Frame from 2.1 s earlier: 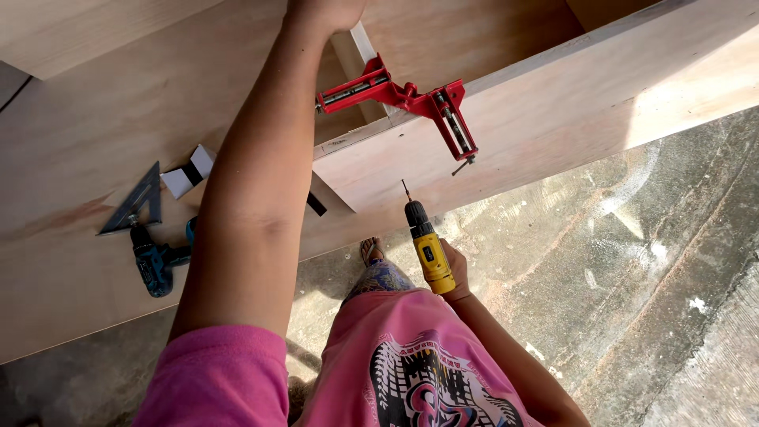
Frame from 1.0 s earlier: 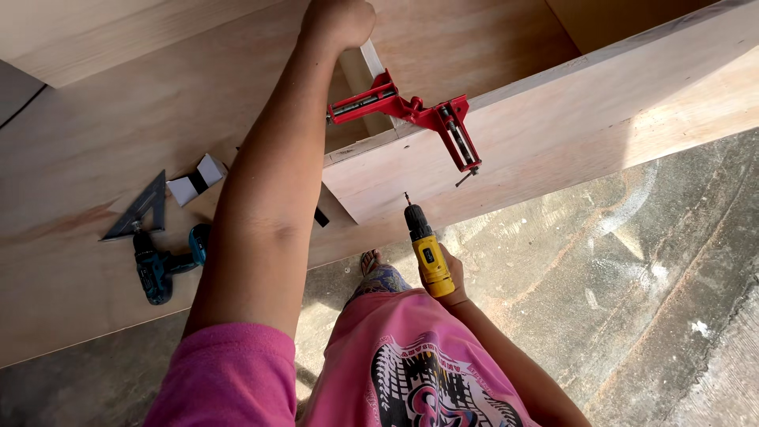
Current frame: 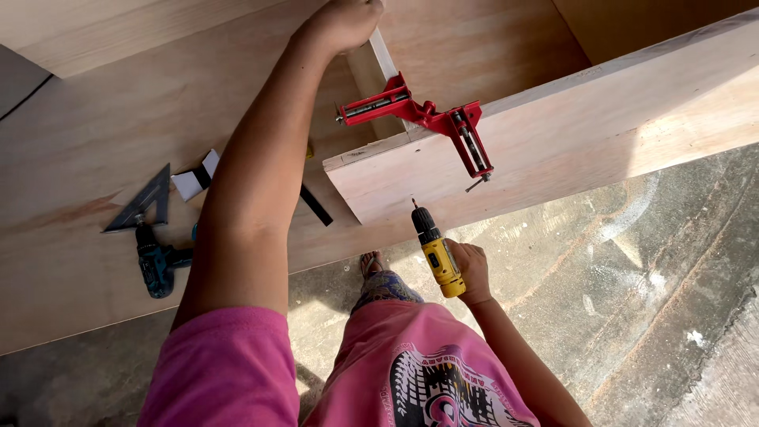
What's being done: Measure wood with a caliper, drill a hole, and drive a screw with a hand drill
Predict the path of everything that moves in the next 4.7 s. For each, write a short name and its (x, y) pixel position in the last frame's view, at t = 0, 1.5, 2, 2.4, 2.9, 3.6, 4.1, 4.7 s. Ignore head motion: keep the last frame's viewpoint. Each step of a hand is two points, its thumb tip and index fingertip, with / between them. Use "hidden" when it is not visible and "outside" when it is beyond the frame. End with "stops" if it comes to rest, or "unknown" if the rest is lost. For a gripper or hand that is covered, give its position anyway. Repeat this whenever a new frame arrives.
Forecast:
yellow cordless drill: (440, 260) (255, 217) stops
teal cordless drill: (159, 260) (110, 261) (121, 291) (401, 311) (488, 331) (366, 312) (283, 226) (329, 278)
combination square with steel ruler: (307, 196) (307, 196) (307, 196) (307, 196) (307, 196) (307, 196) (244, 159) hidden
left hand: outside/(370, 13) (179, 285)/(170, 275) (126, 303)/(150, 278) (356, 239)/(364, 237) (423, 244)/(434, 247) (304, 229)/(303, 240) (269, 168)/(251, 146) unknown
right hand: (436, 259)/(442, 244) (171, 259)/(160, 250) (168, 301)/(154, 275) (400, 325)/(406, 324) (474, 335)/(482, 343) (378, 319)/(388, 320) (309, 252)/(314, 243) (348, 293)/(351, 285)

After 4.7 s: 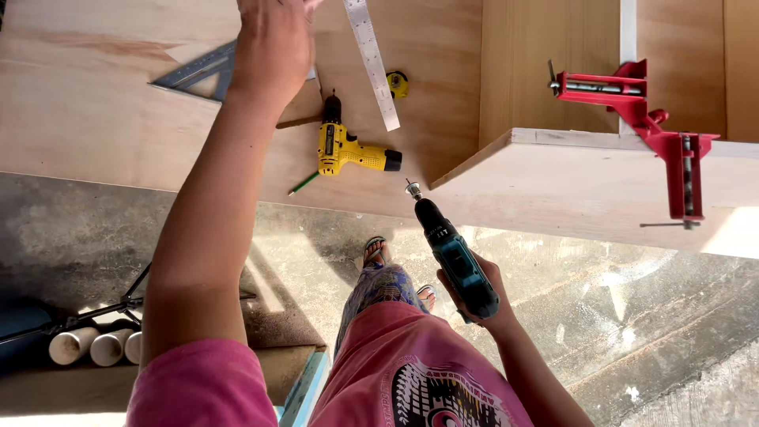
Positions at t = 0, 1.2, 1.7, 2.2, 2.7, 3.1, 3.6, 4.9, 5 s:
teal cordless drill: (458, 263) (551, 375) (546, 363) (543, 361) (548, 359) (553, 363) (556, 361) (544, 276) (545, 276)
combination square with steel ruler: hidden (589, 154) (590, 164) (586, 164) (583, 163) (588, 169) (575, 162) (587, 158) (584, 158)
right hand: (440, 274)/(444, 266) (528, 387)/(535, 389) (522, 379)/(524, 368) (519, 378)/(524, 371) (524, 374)/(528, 368) (529, 379)/(533, 374) (532, 377)/(536, 370) (523, 277)/(533, 287) (523, 277)/(534, 288)

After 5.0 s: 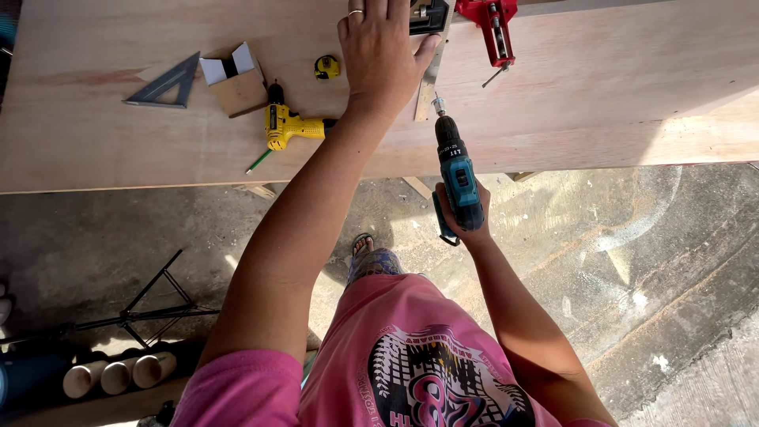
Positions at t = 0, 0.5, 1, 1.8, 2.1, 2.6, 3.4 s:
teal cordless drill: (459, 180) (456, 177) (454, 176) (455, 177) (453, 177) (451, 179) (474, 187)
combination square with steel ruler: (435, 47) (435, 48) (433, 46) (433, 45) (436, 46) (384, 45) (207, 140)
left hand: (435, 35)/outside (433, 38)/(408, 4) (433, 38)/outside (436, 35)/(409, 1) (435, 39)/(407, 4) (376, 42)/(337, 27) (213, 169)/(223, 180)
right hand: (440, 185)/(452, 194) (437, 182)/(450, 190) (435, 183)/(445, 190) (435, 183)/(438, 173) (434, 183)/(444, 189) (433, 184)/(443, 179) (448, 192)/(454, 181)

